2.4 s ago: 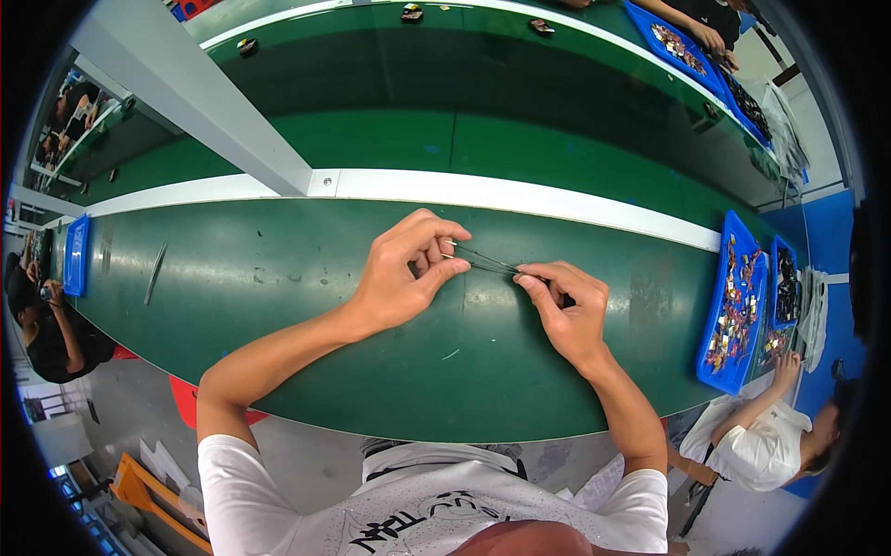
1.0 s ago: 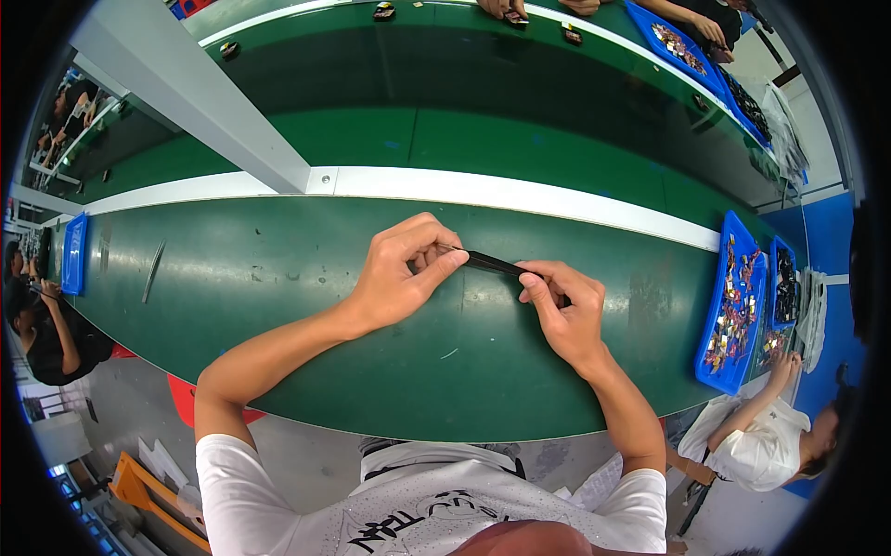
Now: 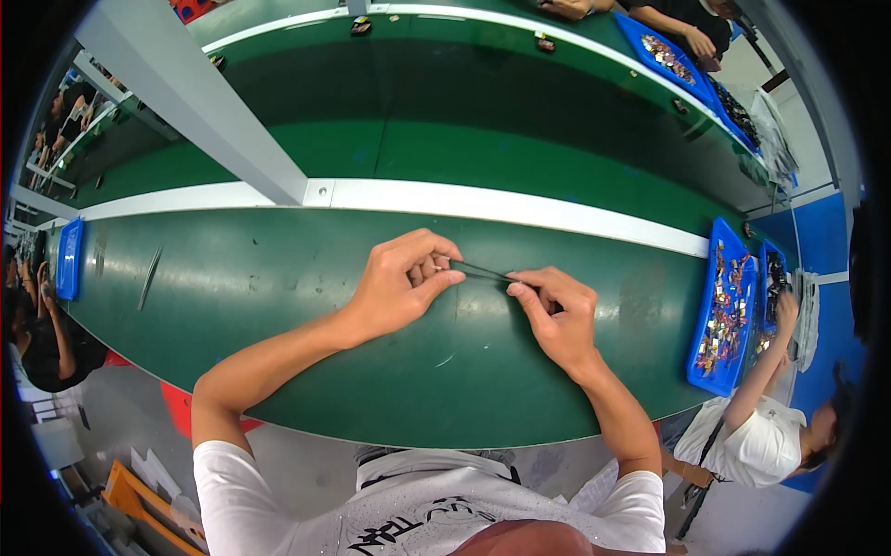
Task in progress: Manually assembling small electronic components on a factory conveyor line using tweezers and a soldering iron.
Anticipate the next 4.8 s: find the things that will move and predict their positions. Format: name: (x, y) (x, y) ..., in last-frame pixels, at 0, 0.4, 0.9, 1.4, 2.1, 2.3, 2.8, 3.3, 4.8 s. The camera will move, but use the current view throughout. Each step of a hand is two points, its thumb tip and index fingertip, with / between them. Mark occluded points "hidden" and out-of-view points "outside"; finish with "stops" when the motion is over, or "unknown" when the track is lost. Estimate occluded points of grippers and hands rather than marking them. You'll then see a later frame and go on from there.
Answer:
black tweezers: (494, 275) (486, 291) (498, 279) stops
left hand: (457, 278)/(458, 261) (461, 289)/(460, 277) (474, 286)/(477, 253) (375, 511)/(390, 497) (381, 409)/(375, 390) (367, 438)/(369, 426) (386, 446)/(382, 434) (411, 450)/(398, 426) (404, 423)/(382, 453)
right hand: (516, 285)/(516, 276) (504, 289)/(508, 287) (521, 253)/(516, 253) (531, 247)/(521, 249) (525, 257)/(519, 258) (523, 258)/(517, 261) (524, 264)/(520, 266) (531, 259)/(526, 265) (525, 270)/(523, 271)

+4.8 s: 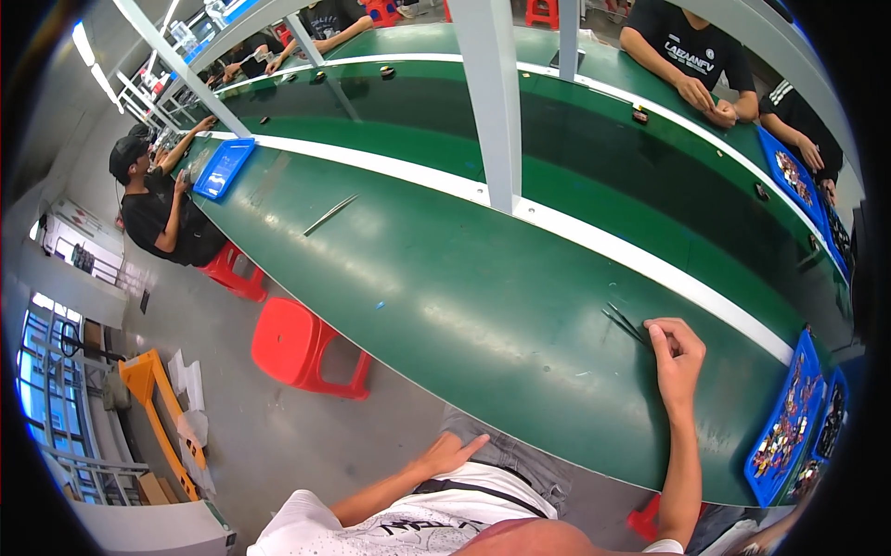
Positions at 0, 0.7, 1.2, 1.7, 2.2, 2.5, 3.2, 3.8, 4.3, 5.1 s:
white round earbud case: hidden hidden hidden hidden hidden (449, 448) (444, 454) (570, 380) (613, 362) (620, 357)
left hand: (486, 439)/(447, 460) (484, 419)/(468, 427) (490, 429)/(464, 449) (489, 435)/(476, 437) (462, 456)/(448, 466) (456, 454)/(453, 446) (450, 456)/(450, 443) (565, 409)/(587, 352) (605, 382)/(631, 343) (604, 373)/(623, 330)
right hand: (654, 327)/(652, 328) (654, 328)/(651, 329) (653, 330)/(651, 332) (654, 332)/(652, 333) (652, 331)/(650, 332) (653, 330)/(651, 331) (652, 327)/(650, 329) (646, 361)/(623, 348) (603, 376)/(607, 349) (616, 373)/(619, 340)

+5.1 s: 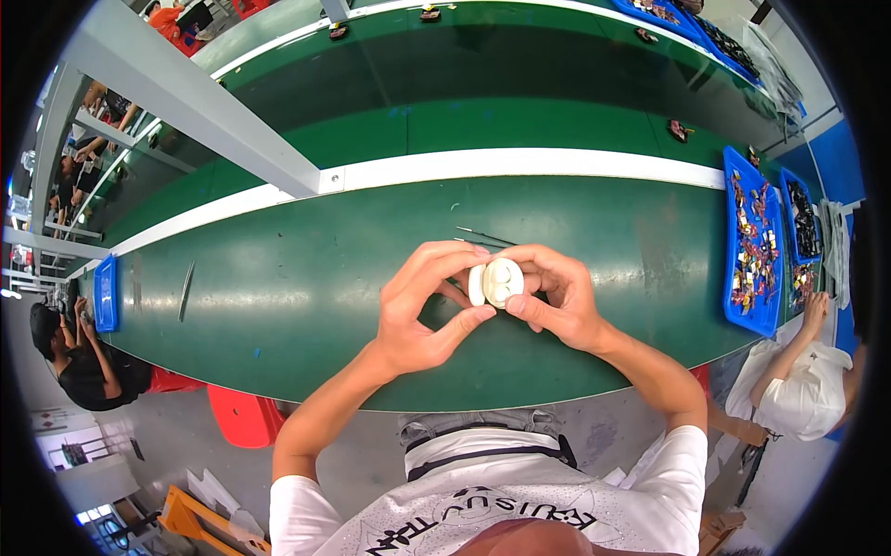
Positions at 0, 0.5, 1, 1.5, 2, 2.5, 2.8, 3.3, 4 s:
white earbud: (500, 292) (500, 287) (496, 286) (490, 285) (486, 287) (438, 255) (420, 262) (456, 336) hidden
left hand: (491, 308)/(485, 256) (463, 285)/(447, 245) (481, 295)/(492, 269) (482, 299)/(486, 275) (484, 295)/(481, 278) (421, 252)/(443, 246) (406, 265)/(412, 247) (445, 344)/(436, 339) outside
right hand: (506, 301)/(494, 261) (505, 302)/(503, 248) (496, 302)/(505, 247) (495, 301)/(507, 247) (494, 303)/(507, 249) (499, 310)/(516, 251) (498, 304)/(515, 248) (491, 317)/(507, 259) (487, 318)/(495, 261)

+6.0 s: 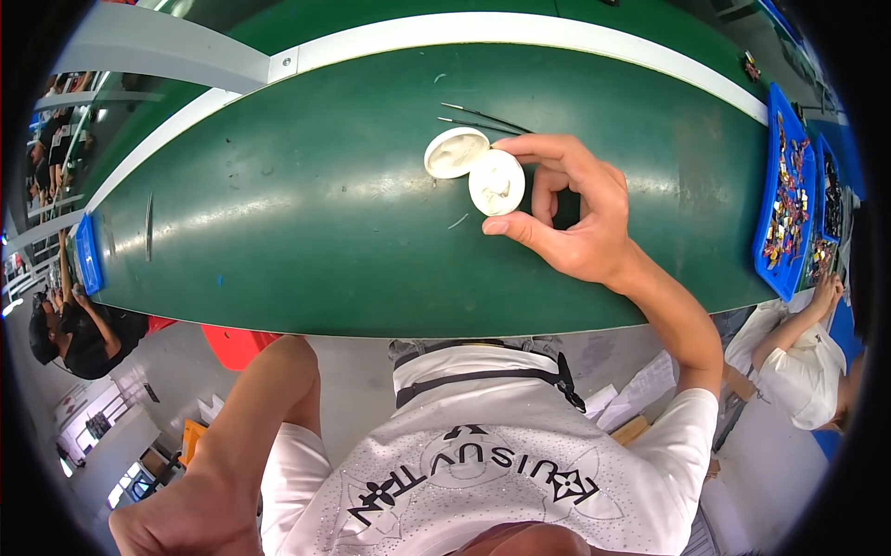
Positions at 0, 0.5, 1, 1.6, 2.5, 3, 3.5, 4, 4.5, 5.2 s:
white round earbud case: (496, 182) (499, 181) (495, 180) (494, 182) (485, 183) (495, 184) (490, 190) (496, 182) (498, 173) (316, 394)
right hand: (487, 224)/(505, 149) (489, 222)/(508, 148) (486, 222)/(506, 150) (488, 227)/(506, 152) (481, 229)/(496, 157) (486, 226)/(502, 151) (483, 234)/(498, 161) (487, 222)/(505, 149) (491, 209)/(508, 144) (505, 188)/(506, 144)

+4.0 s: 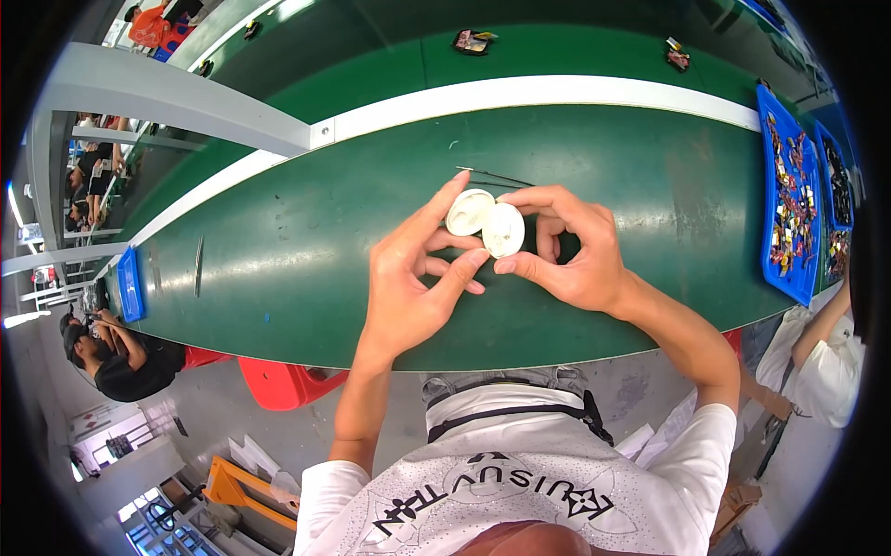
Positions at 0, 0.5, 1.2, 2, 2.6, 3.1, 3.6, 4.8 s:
white round earbud case: (503, 231) (503, 223) (350, 420) (444, 373) hidden hidden hidden hidden
left hand: (475, 248)/(461, 176) (485, 260)/(493, 194) (347, 428)/(350, 383) (451, 384)/(445, 371) (439, 372)/(436, 367) (431, 373)/(437, 359) (431, 353)/(436, 337) (345, 69)/(337, 71)
right hand: (497, 266)/(508, 202) (501, 254)/(510, 197) (514, 236)/(509, 198) (533, 188)/(526, 162) (527, 188)/(523, 164) (523, 194)/(519, 170) (521, 195)/(516, 173) (517, 201)/(515, 184)

